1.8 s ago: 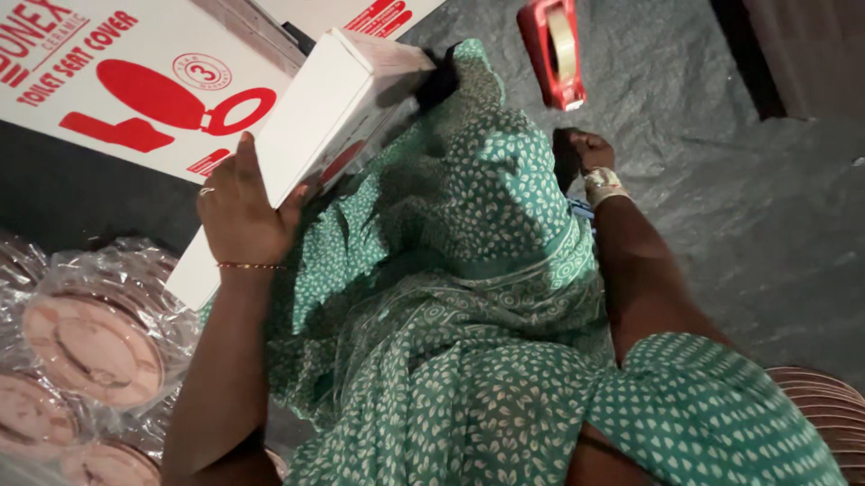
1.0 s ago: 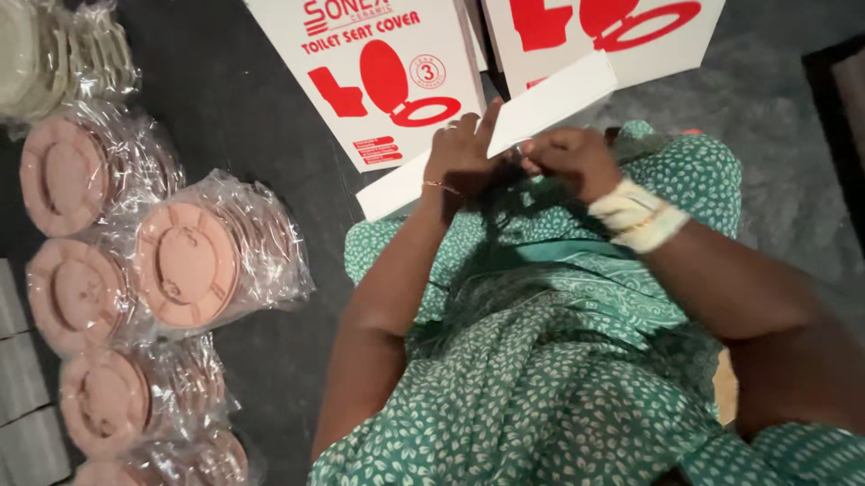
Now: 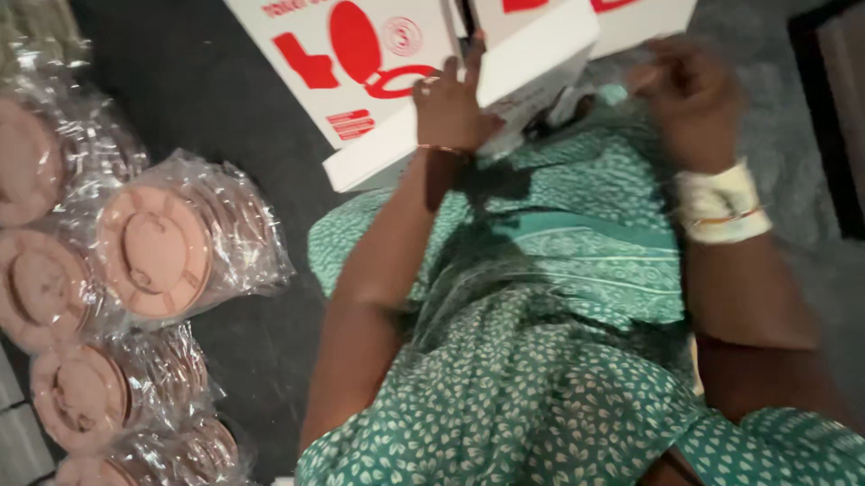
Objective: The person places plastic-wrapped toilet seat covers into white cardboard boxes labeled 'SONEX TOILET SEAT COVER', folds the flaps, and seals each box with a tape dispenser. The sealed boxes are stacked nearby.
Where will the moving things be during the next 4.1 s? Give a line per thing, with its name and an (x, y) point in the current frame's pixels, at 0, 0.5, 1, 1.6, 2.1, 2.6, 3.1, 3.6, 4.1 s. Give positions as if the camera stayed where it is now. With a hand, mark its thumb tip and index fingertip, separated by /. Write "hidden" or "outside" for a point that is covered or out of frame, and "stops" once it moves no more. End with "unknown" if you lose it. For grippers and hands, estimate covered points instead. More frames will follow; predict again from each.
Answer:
white SONEX toilet seat cover box: (466, 101) (562, 46) (553, 50) (527, 63) (501, 101) (506, 94) (395, 168) (395, 160) (543, 114)
left hand: (499, 123)/(470, 43) (422, 161)/(389, 107) (419, 163)/(387, 115) (440, 158)/(413, 102) (437, 145)/(408, 78) (461, 173)/(434, 95) (338, 202)/(316, 154) (317, 208)/(293, 178) (351, 183)/(310, 152)
right hand: (640, 93)/(654, 61) (670, 147)/(689, 150) (664, 178)/(662, 186) (714, 65)/(713, 76) (435, 144)/(440, 168) (447, 147)/(446, 163) (474, 209)/(469, 188) (487, 156)/(475, 100) (646, 110)/(662, 47)

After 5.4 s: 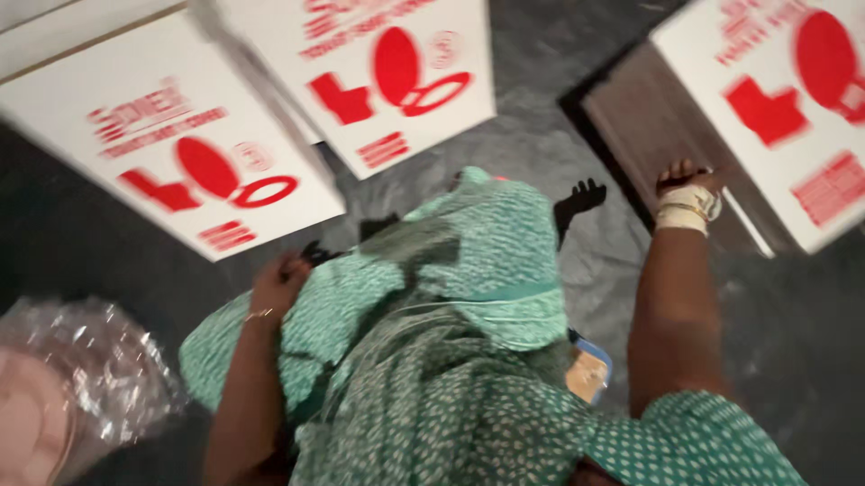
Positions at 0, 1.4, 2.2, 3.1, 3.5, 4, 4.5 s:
white SONEX toilet seat cover box: (784, 108) (576, 187) hidden hidden hidden hidden hidden
white SONEX toilet seat cover box: (378, 68) (368, 240) (352, 253) (356, 246) (362, 257) (338, 255) (363, 232)
left hand: (308, 267)/(298, 253) (282, 296)/(246, 269) (245, 304)/(226, 280) (277, 276)/(261, 271) (302, 321)/(297, 284) (350, 270)/(341, 232) (344, 276)/(325, 239)
right hand: (735, 160)/(696, 159) (332, 286)/(319, 273) (453, 221)/(463, 199) (392, 255)/(361, 211) (380, 257)/(369, 254) (487, 176)/(496, 164) (521, 219)/(538, 218)

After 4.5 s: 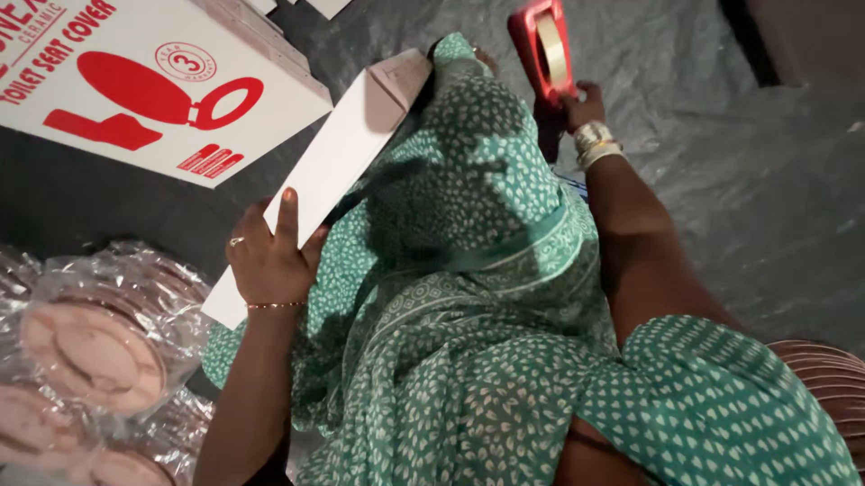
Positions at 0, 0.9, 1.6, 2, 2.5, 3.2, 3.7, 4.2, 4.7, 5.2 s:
white SONEX toilet seat cover box: (324, 182) (331, 153) (327, 190) (329, 193) (324, 201) (369, 150) (296, 170) (309, 172) (335, 143) (339, 135)
left hand: (326, 226)/(286, 186) (326, 220)/(289, 182) (354, 202)/(324, 156) (381, 181)/(342, 133) (380, 178)/(317, 131) (315, 258)/(258, 228) (279, 285)/(220, 266) (290, 245)/(238, 216) (318, 228)/(278, 184) (310, 210)/(234, 171)
right hand: (554, 87)/(577, 79) (613, 58)/(621, 61) (361, 155)/(374, 172) (388, 161)/(391, 174) (574, 52)/(573, 51) (561, 76)/(571, 85) (605, 77)/(621, 69) (400, 136)/(399, 119) (294, 202)/(319, 221) (322, 215)/(314, 209)

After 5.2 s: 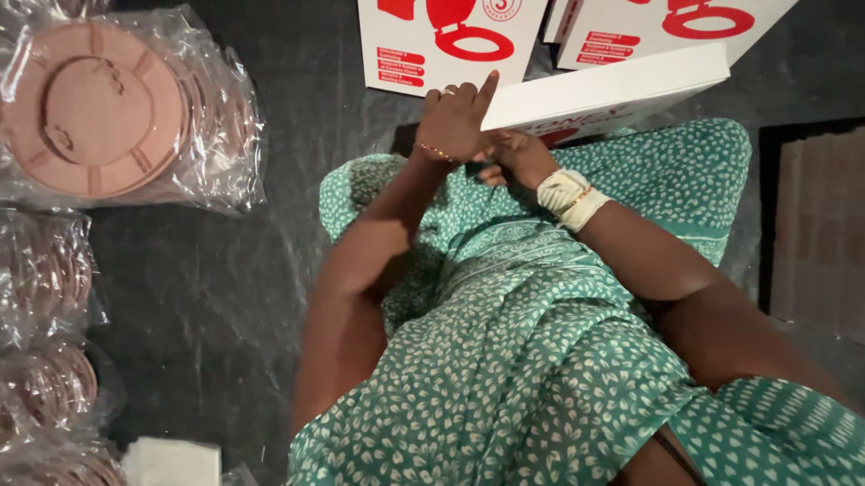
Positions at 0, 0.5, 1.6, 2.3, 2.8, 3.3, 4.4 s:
white SONEX toilet seat cover box: (601, 97) (450, 132) outside outside outside stops
white SONEX toilet seat cover box: (449, 38) (449, 38) (449, 38) (449, 38) (449, 38) (449, 38) (531, 113)
left hand: (503, 137)/(492, 67) (332, 167)/(309, 132) (454, 115)/(443, 88) (462, 131)/(453, 112) (457, 143)/(452, 134) (509, 96)/(523, 92) (410, 97)/(377, 79)
right hand: (492, 152)/(482, 145) (576, 157)/(575, 151) outside outside outside outside (631, 111)/(654, 100)

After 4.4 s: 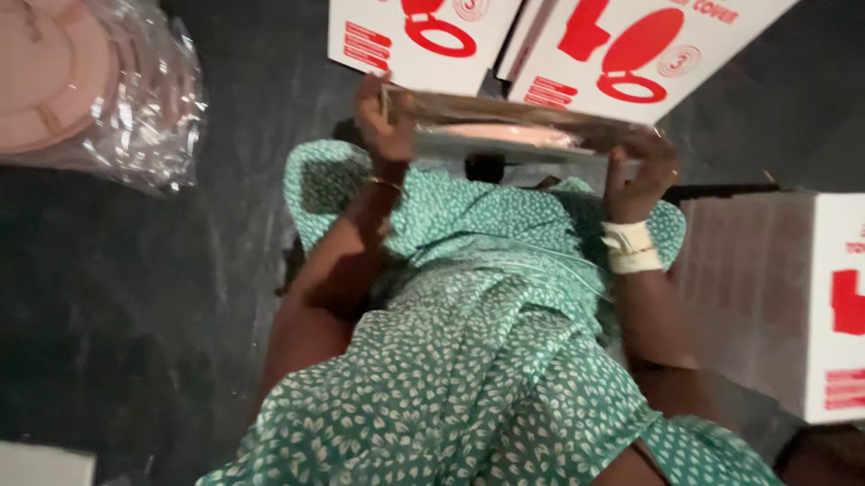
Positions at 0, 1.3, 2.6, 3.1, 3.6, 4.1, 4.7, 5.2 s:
white SONEX toilet seat cover box: (520, 135) (531, 139) (496, 132) (500, 118) (523, 129) (525, 129) (518, 126) (530, 132)
left hand: (408, 98)/(378, 75) (435, 115)/(421, 99) (526, 148)/(555, 97) (518, 142)/(551, 89) (533, 151)/(560, 100) (536, 145)/(565, 93) (536, 142)/(563, 89) (534, 158)/(563, 106)
right hand: (608, 149)/(628, 143) (550, 166)/(567, 102) (570, 151)/(608, 89) (615, 257)/(634, 266) (598, 232)/(593, 240) (603, 261)/(596, 262) (584, 273)/(578, 280) (725, 217)/(736, 213)

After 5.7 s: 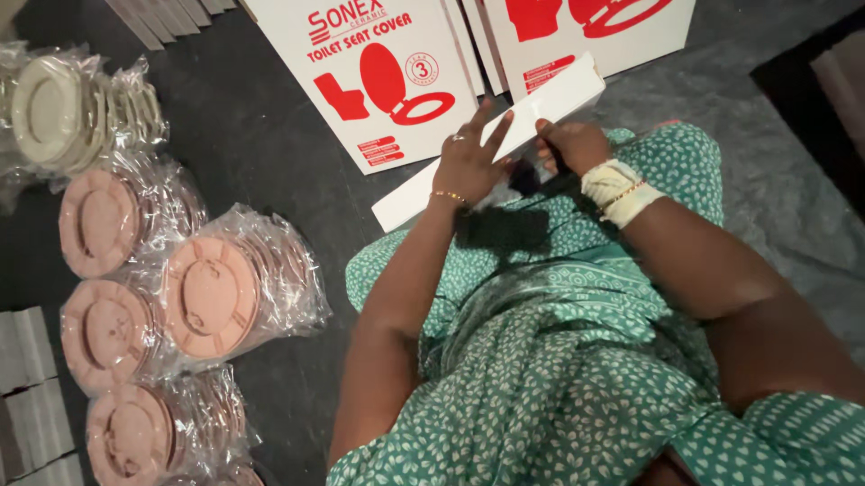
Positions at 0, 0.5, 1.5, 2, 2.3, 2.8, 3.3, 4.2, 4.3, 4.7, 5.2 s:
white SONEX toilet seat cover box: (489, 144) (472, 147) (470, 149) (461, 153) (457, 142) (539, 106) (523, 107) (437, 205) (444, 207) (514, 172) outside
left hand: (510, 163)/(511, 114) (536, 123)/(506, 78) (429, 195)/(392, 160) (419, 199)/(380, 161) (424, 186)/(409, 151) (451, 190)/(428, 151) (451, 185)/(434, 154) (349, 272)/(330, 240) (347, 258)/(328, 234) (358, 226)/(317, 204) (437, 178)/(417, 163)
right hand: (540, 119)/(541, 145) (529, 141)/(529, 147) (649, 181)/(660, 190) (672, 203)/(674, 204) (702, 176)/(710, 178) (501, 180)/(498, 174) (453, 172)/(456, 192) (524, 208)/(528, 181) (509, 209)/(503, 164) (593, 176)/(588, 136) outside

